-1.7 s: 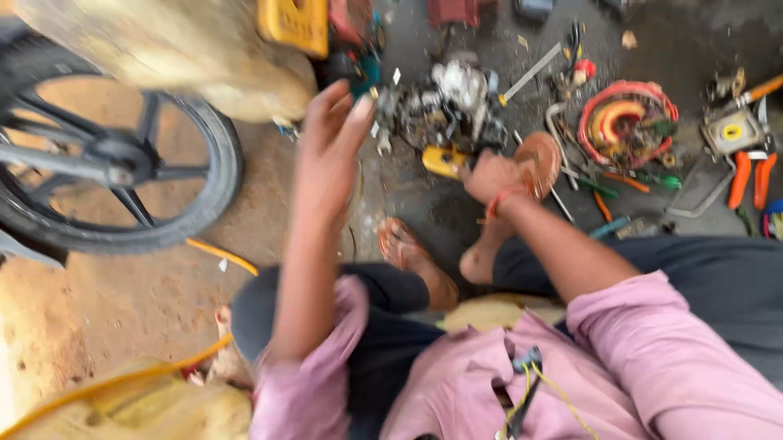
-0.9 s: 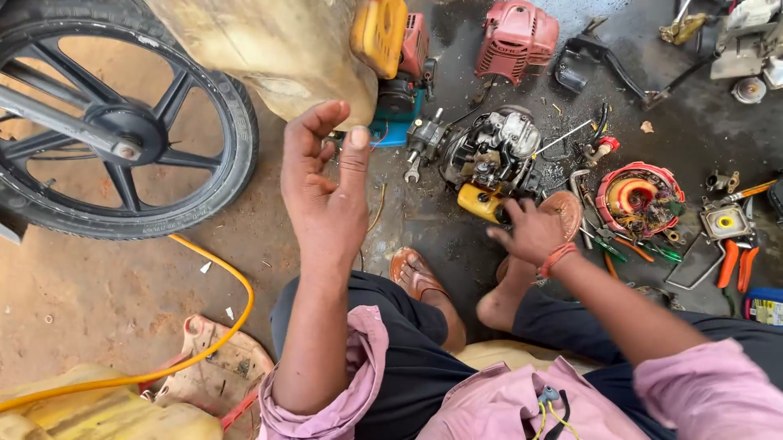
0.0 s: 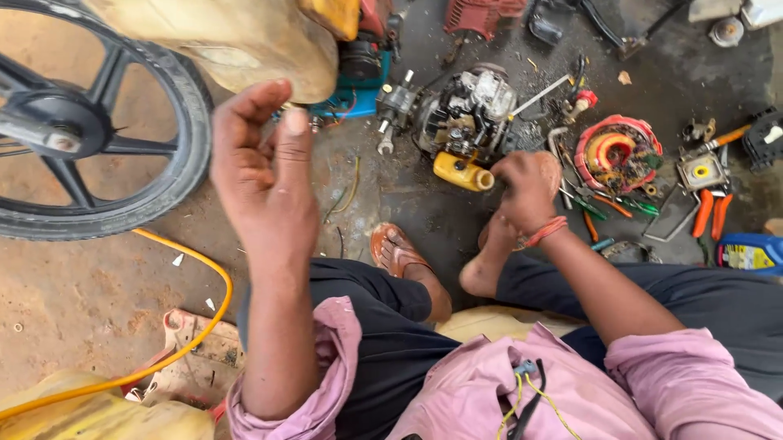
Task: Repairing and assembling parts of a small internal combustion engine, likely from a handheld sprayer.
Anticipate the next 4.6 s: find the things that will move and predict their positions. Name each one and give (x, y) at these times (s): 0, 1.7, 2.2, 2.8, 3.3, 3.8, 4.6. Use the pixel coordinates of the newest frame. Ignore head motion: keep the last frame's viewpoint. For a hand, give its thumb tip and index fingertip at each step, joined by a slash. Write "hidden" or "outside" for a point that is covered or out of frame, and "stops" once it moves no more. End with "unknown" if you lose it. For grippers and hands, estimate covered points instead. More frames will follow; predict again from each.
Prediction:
green plastic oil bottle: hidden outside outside outside (553, 263) (549, 178) (533, 180)
red ribbed bottle cap: hidden outside outside outside (562, 233) (510, 165) (413, 156)

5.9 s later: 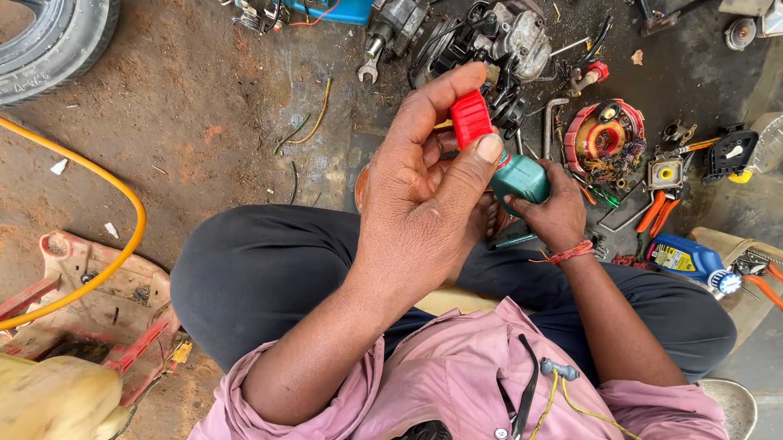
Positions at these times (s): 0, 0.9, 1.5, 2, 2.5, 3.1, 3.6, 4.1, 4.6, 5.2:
green plastic oil bottle: (520, 180) (523, 181) (523, 181) (522, 182) (520, 183) (521, 183) (523, 183) (522, 181) (523, 179) (518, 162)
left hand: (491, 147)/(475, 84) (488, 152)/(469, 91) (489, 155)/(469, 91) (491, 152)/(471, 91) (490, 150)/(469, 90) (492, 152)/(472, 90) (495, 155)/(475, 86) (489, 153)/(471, 87) (465, 128)/(464, 98) (432, 112)/(472, 104)
right hand: (506, 203)/(539, 165) (509, 203)/(540, 162) (510, 204)/(540, 163) (510, 205)/(539, 165) (509, 207)/(539, 165) (511, 206)/(540, 164) (512, 204)/(543, 162) (513, 201)/(545, 157) (513, 195)/(537, 155) (507, 171)/(531, 130)

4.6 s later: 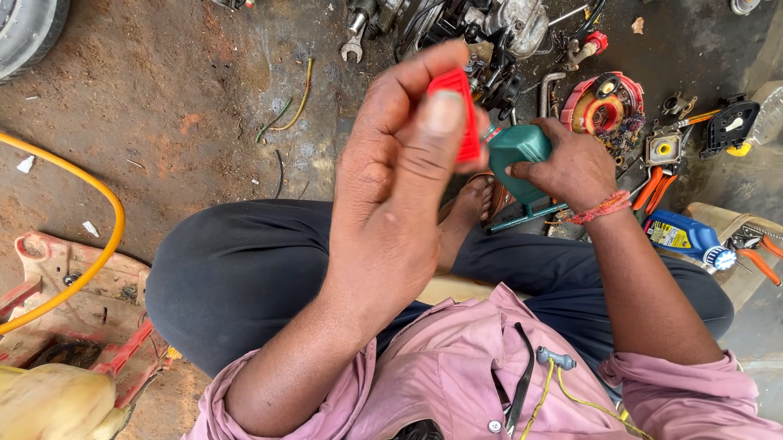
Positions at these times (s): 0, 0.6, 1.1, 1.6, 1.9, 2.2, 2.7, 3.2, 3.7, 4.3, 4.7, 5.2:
green plastic oil bottle: (519, 156) (513, 139) (509, 120) (638, 226) (683, 263) (712, 341) (692, 323) (719, 308) outside (743, 327) (777, 372) (706, 361)
red ribbed bottle cap: (458, 112) (449, 113) (450, 67) (575, 169) (671, 217) outside outside outside outside outside outside outside
left hand: (449, 115)/(448, 79) (410, 100)/(457, 86) (461, 79)/(459, 39) (580, 173)/(577, 158) (661, 234)/(719, 214) outside outside outside outside outside outside outside
right hand: (509, 174)/(532, 129) (502, 149)/(525, 104) (492, 129)/(531, 104) (602, 247)/(690, 206) (648, 280)/(758, 233) (776, 337)/outside outside/(733, 264) (747, 348)/outside (735, 409)/outside (694, 341)/outside (716, 367)/outside (703, 398)/(757, 341)

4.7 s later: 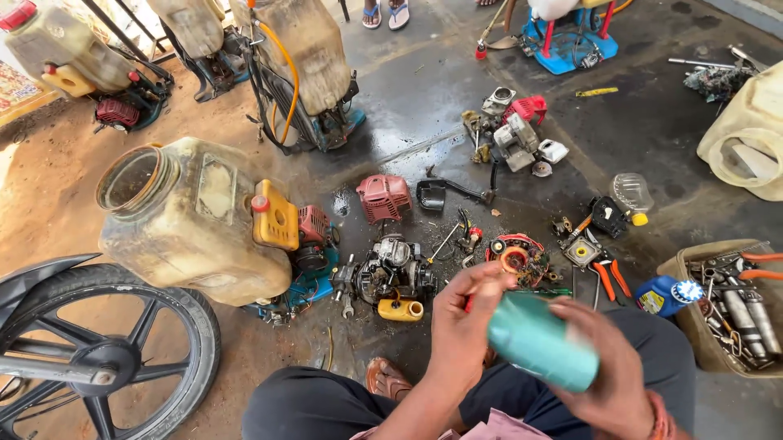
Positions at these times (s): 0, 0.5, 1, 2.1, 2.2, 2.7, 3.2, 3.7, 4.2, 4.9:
green plastic oil bottle: (542, 340) (559, 366) (768, 345) hidden hidden hidden hidden hidden hidden hidden
red ribbed bottle cap: (472, 303) (499, 329) (751, 286) hidden hidden hidden hidden hidden hidden hidden
black fuel tank cap: (495, 247) (495, 247) (495, 247) (496, 245) (496, 245) (422, 302) (425, 292) (425, 302) (427, 300) (422, 320)
left hand: (485, 283)/(498, 262) (497, 293)/(501, 270) (502, 301)/(480, 256) (351, 286)/(344, 275) (348, 281)/(343, 274) (376, 290)/(380, 304) (416, 299)/(413, 290) (417, 308)/(412, 302) (411, 326)/(412, 302) (391, 289)/(399, 302)
right hand: (536, 362)/(559, 308) (577, 392)/(579, 333) (759, 384)/(750, 360) (499, 255)/(499, 246) (490, 254)/(500, 244) (428, 315)/(423, 294) (440, 308)/(432, 281) (438, 322)/(431, 291) (434, 316)/(427, 287) (423, 318)/(437, 317)

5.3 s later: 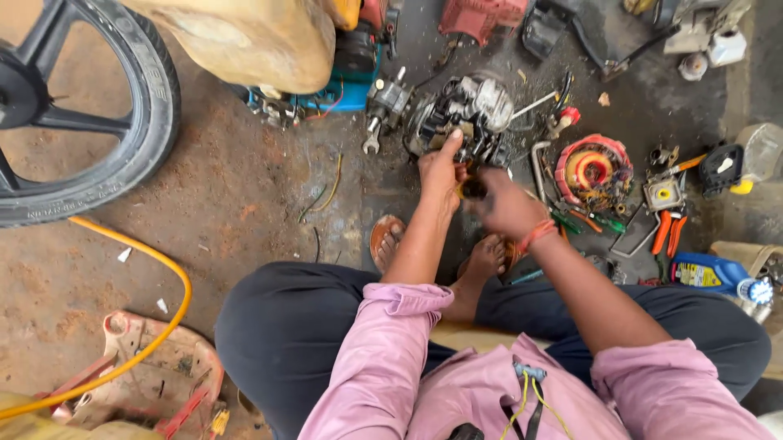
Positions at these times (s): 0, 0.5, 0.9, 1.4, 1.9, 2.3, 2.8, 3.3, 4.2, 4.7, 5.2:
small engine with yellow fuel tank: (462, 120) (459, 115) (460, 115) (461, 117) (466, 117) (469, 119) (467, 119) (467, 120) (469, 119) (468, 119) (462, 142)
left hand: (457, 132)/(458, 152) (452, 131)/(442, 154) (451, 130)/(449, 148) (448, 131)/(446, 148) (449, 129)/(449, 147) (446, 130)/(449, 143) (443, 131)/(447, 145) (442, 134)/(446, 146) (444, 138)/(440, 151) (442, 132)/(437, 149) (432, 167)/(436, 172)
right hand: (468, 192)/(487, 169) (460, 193)/(480, 178) (457, 195)/(474, 176) (486, 203)/(501, 192) (535, 245)/(542, 238) (529, 247)/(531, 243) (523, 252)/(525, 246) (521, 253)/(524, 249) stops

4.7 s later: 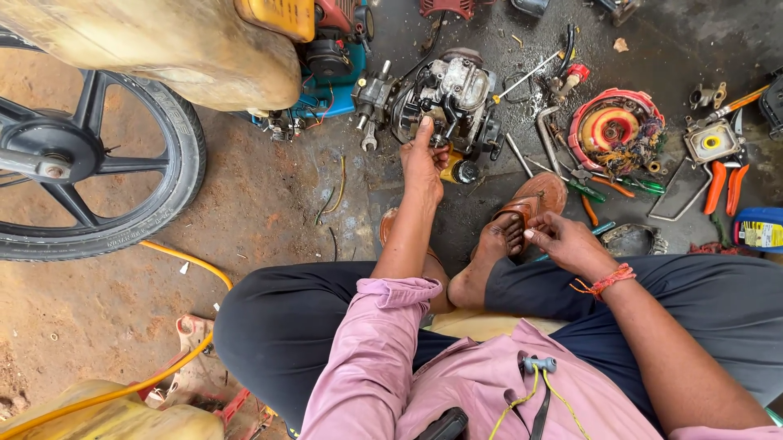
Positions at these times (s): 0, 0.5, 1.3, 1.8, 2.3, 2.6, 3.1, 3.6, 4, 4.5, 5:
small engine with yellow fuel tank: (449, 104) (448, 127) (444, 115) (443, 120) (443, 120) (444, 118) (444, 118) (442, 116) stops
left hand: (427, 121)/(429, 138) (424, 157)/(433, 161) (416, 139)/(417, 155) (416, 150)/(420, 158) (416, 151)/(417, 158) (416, 149)/(416, 161) (415, 148)/(418, 158) (413, 147)/(408, 156) (412, 147)/(407, 155) (416, 149)/(409, 156) (412, 150)/(399, 151)
right hand: (527, 234)/(533, 228) (523, 232)/(530, 226) (516, 229)/(525, 224) (515, 231)/(523, 222) (515, 232)/(523, 224) (515, 233)/(522, 225) (514, 230)/(523, 222) (513, 229)/(521, 220) (512, 230)/(521, 221) (492, 206)/(490, 186) (491, 193)/(479, 167)

